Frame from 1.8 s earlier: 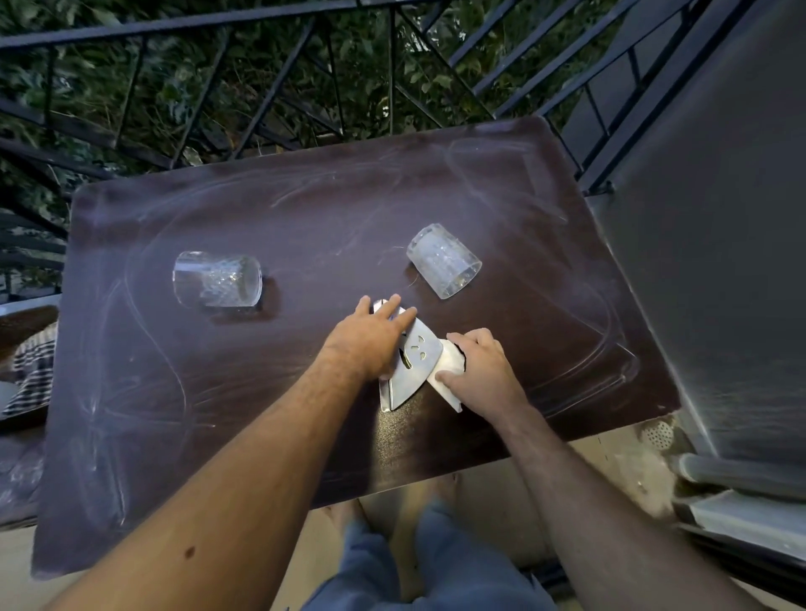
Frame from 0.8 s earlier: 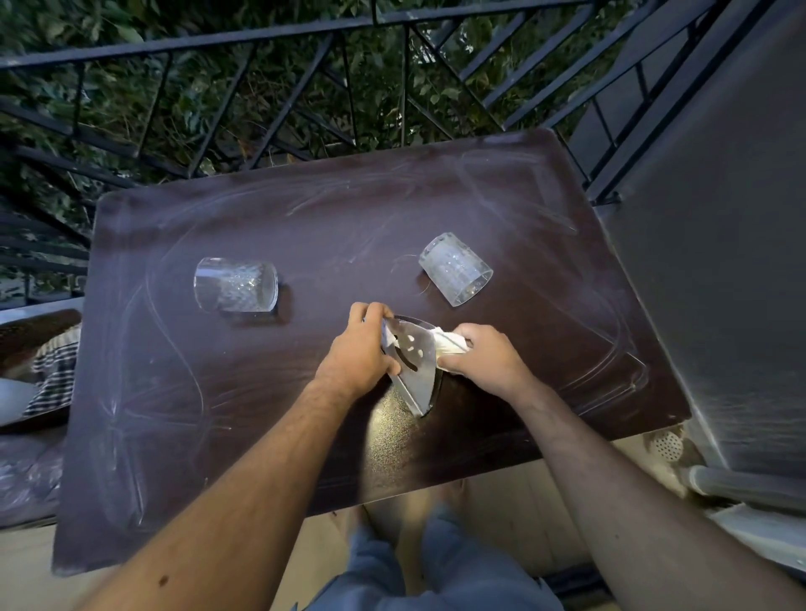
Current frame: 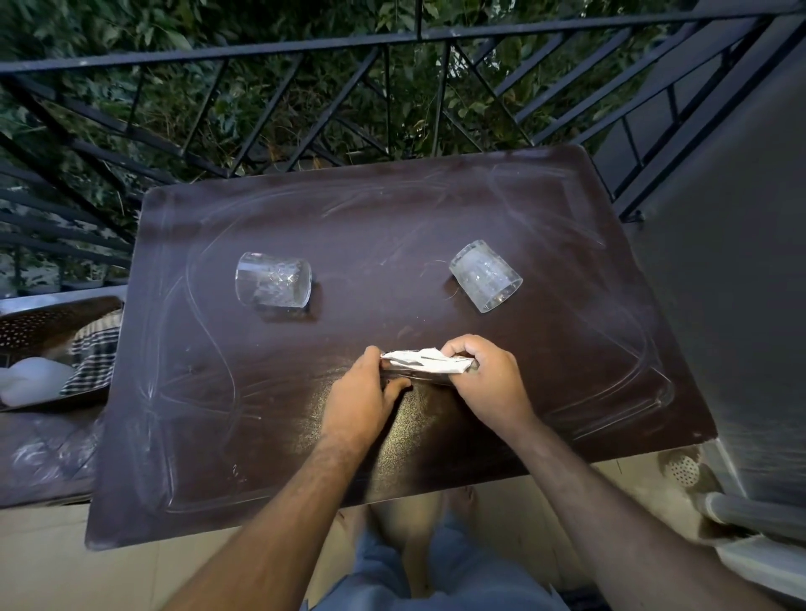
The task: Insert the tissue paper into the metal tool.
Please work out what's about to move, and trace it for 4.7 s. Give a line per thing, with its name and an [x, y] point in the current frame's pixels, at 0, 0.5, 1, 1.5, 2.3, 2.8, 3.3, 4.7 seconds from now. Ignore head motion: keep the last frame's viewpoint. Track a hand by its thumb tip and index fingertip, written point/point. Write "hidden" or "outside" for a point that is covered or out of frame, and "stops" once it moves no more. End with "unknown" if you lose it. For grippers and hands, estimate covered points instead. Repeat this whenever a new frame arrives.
metal napkin holder: [422, 372] [422, 372] [418, 372] [417, 373] [412, 372] [365, 353] [255, 365] [92, 429]
white tissue paper: [428, 360] [428, 358] [421, 360] [421, 366] [414, 368] [368, 348] [256, 360] [92, 425]
left hand: [412, 376]/[383, 374] [400, 362]/[408, 355] [379, 369]/[396, 358] [370, 384]/[392, 370] [385, 391]/[379, 351] [326, 363]/[332, 339] [191, 387]/[198, 360] [16, 441]/[30, 420]
right hand: [456, 369]/[440, 360] [455, 367]/[435, 356] [464, 371]/[438, 364] [461, 375]/[435, 363] [432, 379]/[423, 357] [382, 356]/[374, 332] [254, 373]/[246, 346] [61, 426]/[65, 408]

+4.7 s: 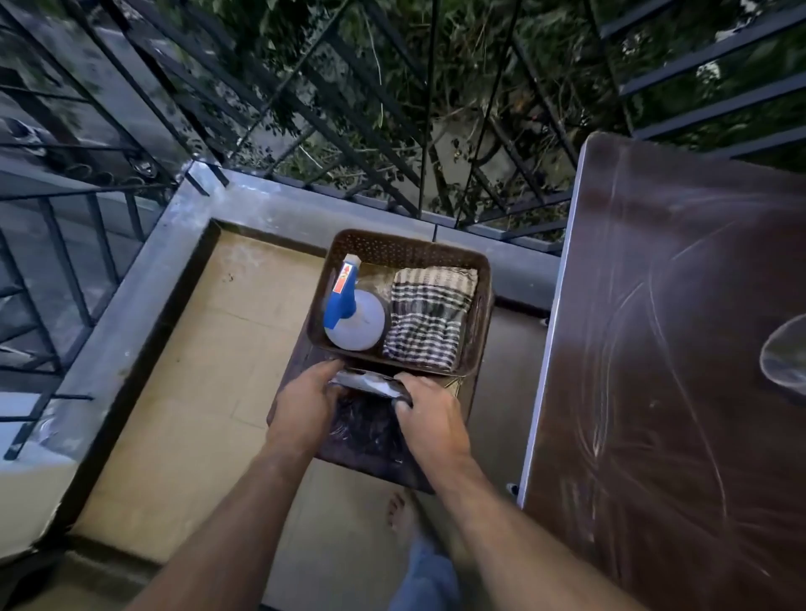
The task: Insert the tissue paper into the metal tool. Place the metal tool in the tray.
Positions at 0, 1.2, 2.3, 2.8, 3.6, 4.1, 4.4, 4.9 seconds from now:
clear drinking glass: [787, 355] [787, 355] outside outside outside outside stops
left hand: [334, 389]/[346, 367] [557, 447]/[504, 374] outside outside outside outside outside outside
right hand: [401, 403]/[395, 374] [655, 412]/[647, 377] outside outside outside outside outside outside

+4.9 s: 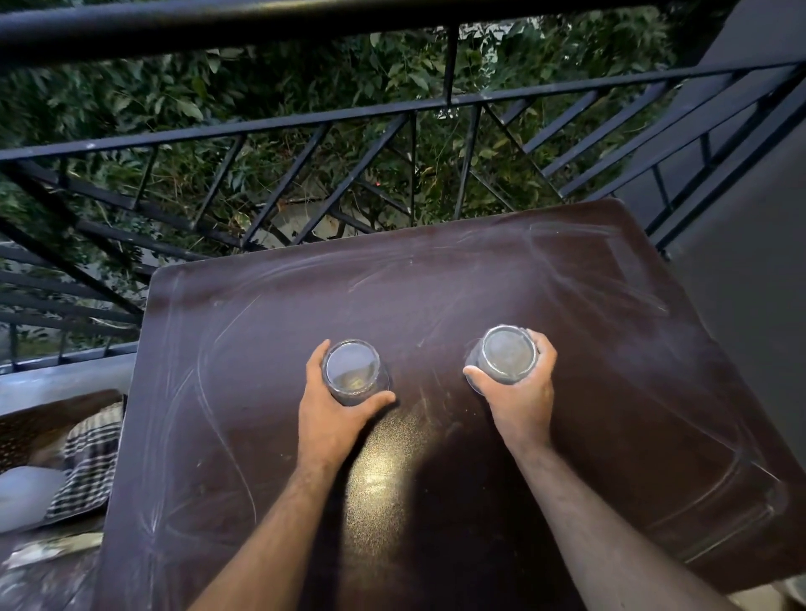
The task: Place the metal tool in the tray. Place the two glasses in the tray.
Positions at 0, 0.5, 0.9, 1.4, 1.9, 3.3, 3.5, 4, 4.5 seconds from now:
clear drinking glass: [354, 372] [307, 386] [125, 443] outside outside outside stops
clear drinking glass: [504, 358] [451, 357] [281, 391] [59, 472] [42, 564] [67, 585] stops
spray bottle with blue nozzle: [23, 498] [23, 498] [23, 498] [23, 498] [23, 498] [23, 498] [29, 489] [31, 490] outside
checkered cloth: [88, 461] [88, 461] [88, 461] [88, 461] [88, 461] [88, 461] [92, 442] [75, 446] [79, 449]
left hand: [396, 400]/[336, 345] [346, 406]/[293, 361] [173, 464]/[113, 419] outside outside outside outside outside outside
right hand: [465, 373]/[521, 335] [412, 375]/[462, 330] [227, 422]/[285, 362] outside/[63, 441] outside/[44, 534] [26, 485]/[29, 461] [50, 499]/[92, 441] [75, 455]/[82, 427] [56, 442]/[76, 435]

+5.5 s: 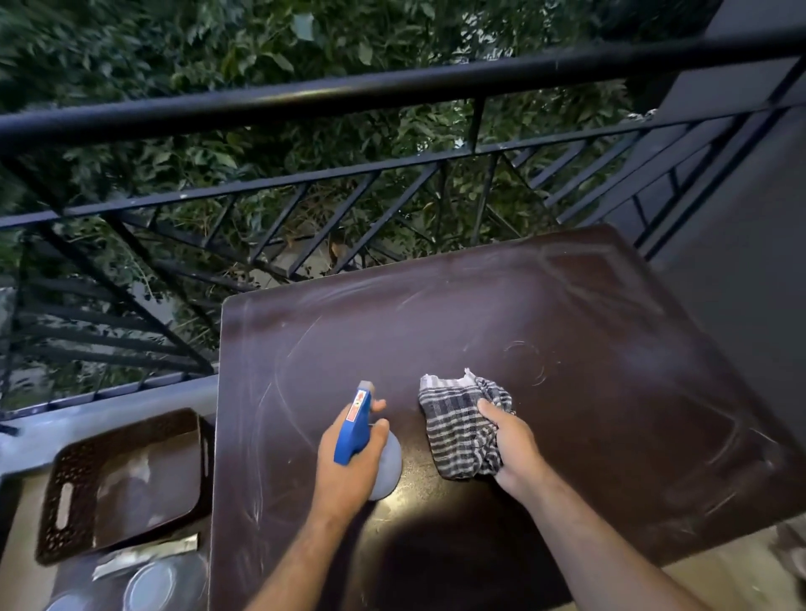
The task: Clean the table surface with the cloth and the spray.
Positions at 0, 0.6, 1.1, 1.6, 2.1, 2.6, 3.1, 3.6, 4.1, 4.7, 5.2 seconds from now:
spray bottle with blue nozzle: [368, 451] [440, 394] [536, 299] [535, 292] [533, 290] [537, 287] [508, 306] [492, 308] [435, 327] [419, 336] [365, 385]
checkered cloth: [463, 425] [567, 349] [626, 289] [595, 285] [602, 256] [566, 258] [601, 262] [506, 279] [549, 264] [496, 275] [463, 285]
left hand: [383, 425]/[384, 406] [467, 362]/[460, 352] [579, 259]/[550, 268] [573, 249]/[544, 258] [563, 249]/[538, 257] [564, 251]/[543, 245] [542, 262]/[516, 276] [521, 273]/[505, 267] [467, 276]/[443, 298] [447, 296]/[421, 295] [386, 326]/[369, 345]
right hand: [475, 406]/[462, 409] [567, 334]/[561, 333] [643, 306]/[643, 284] [571, 287]/[577, 275] [589, 252]/[592, 233] [561, 251]/[557, 233] [593, 248]/[599, 228] [507, 283]/[493, 273] [534, 253]/[537, 238] [485, 269]/[480, 257] [446, 278]/[444, 261]

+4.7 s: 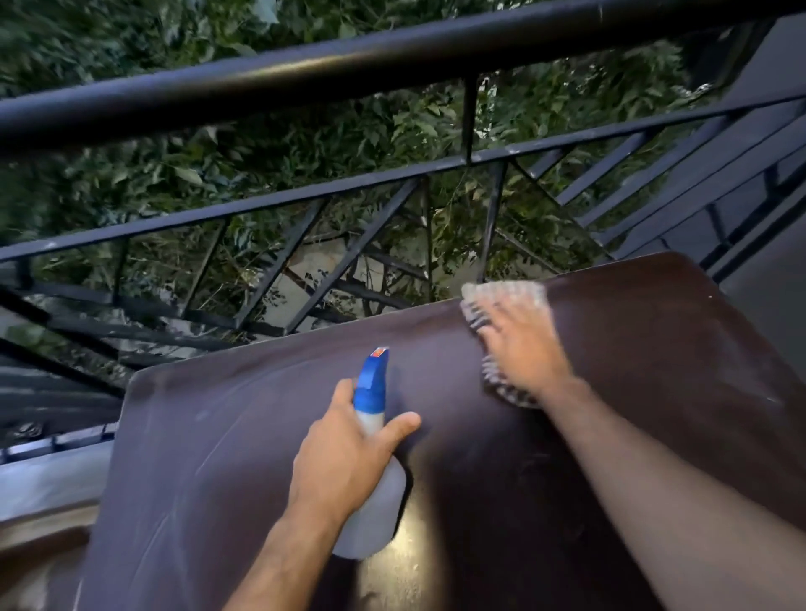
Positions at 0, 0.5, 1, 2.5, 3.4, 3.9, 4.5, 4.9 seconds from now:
spray bottle with blue nozzle: [371, 469] [272, 560] [165, 600] outside outside outside outside outside
checkered cloth: [506, 333] [453, 353] [377, 358] [185, 433] [317, 360] [156, 401] outside [168, 531]
left hand: [412, 410]/[376, 399] [308, 466]/[291, 485] [200, 493]/[194, 514] [44, 523]/[74, 547] [60, 527]/[85, 546] [56, 527]/[81, 540] outside outside
right hand: [489, 331]/[482, 310] [428, 350]/[429, 319] [358, 364]/[353, 333] [163, 448]/[160, 420] [288, 360]/[301, 331] [132, 414]/[122, 383] outside [139, 560]/[145, 519]

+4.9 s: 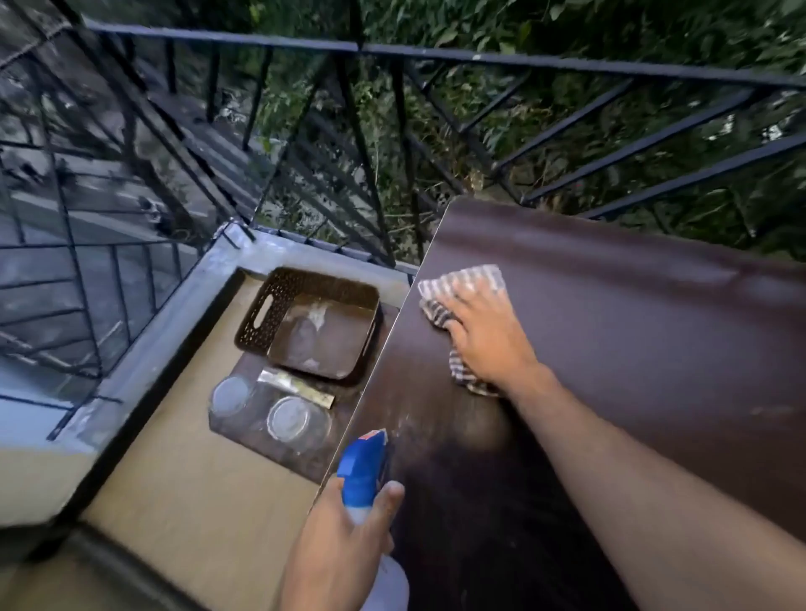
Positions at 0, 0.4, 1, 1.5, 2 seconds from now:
spray bottle with blue nozzle: [370, 535] outside outside outside outside
checkered cloth: [466, 317] [437, 427] [404, 407] [377, 488] [445, 492]
left hand: [390, 484]/[383, 482] [360, 580]/[343, 595] outside outside outside
right hand: [452, 323]/[446, 302] [427, 451]/[410, 418] [383, 414]/[374, 380] [377, 512]/[350, 473] [434, 515]/[417, 468]

